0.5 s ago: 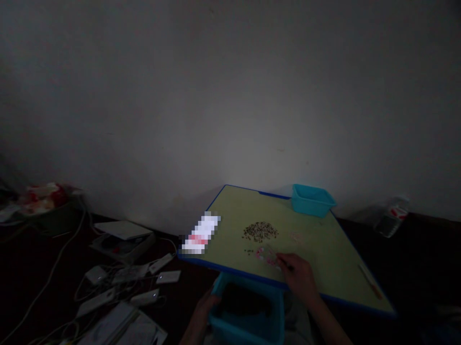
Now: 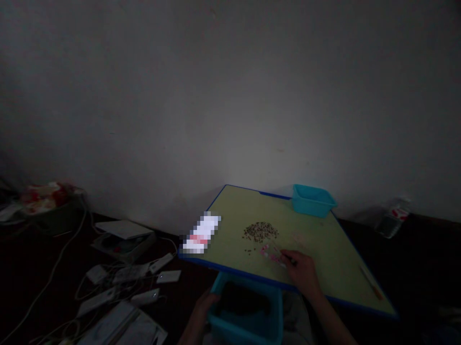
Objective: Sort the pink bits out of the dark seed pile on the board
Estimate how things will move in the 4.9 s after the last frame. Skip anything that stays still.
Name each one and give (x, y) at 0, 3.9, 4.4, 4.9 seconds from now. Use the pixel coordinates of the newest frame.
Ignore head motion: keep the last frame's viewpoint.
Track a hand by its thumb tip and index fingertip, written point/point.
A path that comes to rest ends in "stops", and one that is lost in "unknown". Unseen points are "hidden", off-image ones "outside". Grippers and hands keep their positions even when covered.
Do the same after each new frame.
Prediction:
clear plastic scraper card with pink markings: (272, 254) (272, 247) (268, 247) (265, 244)
right hand: (283, 256)/(278, 253) (285, 250)/(277, 248) (282, 252)/(274, 249) (278, 249)/(270, 247)

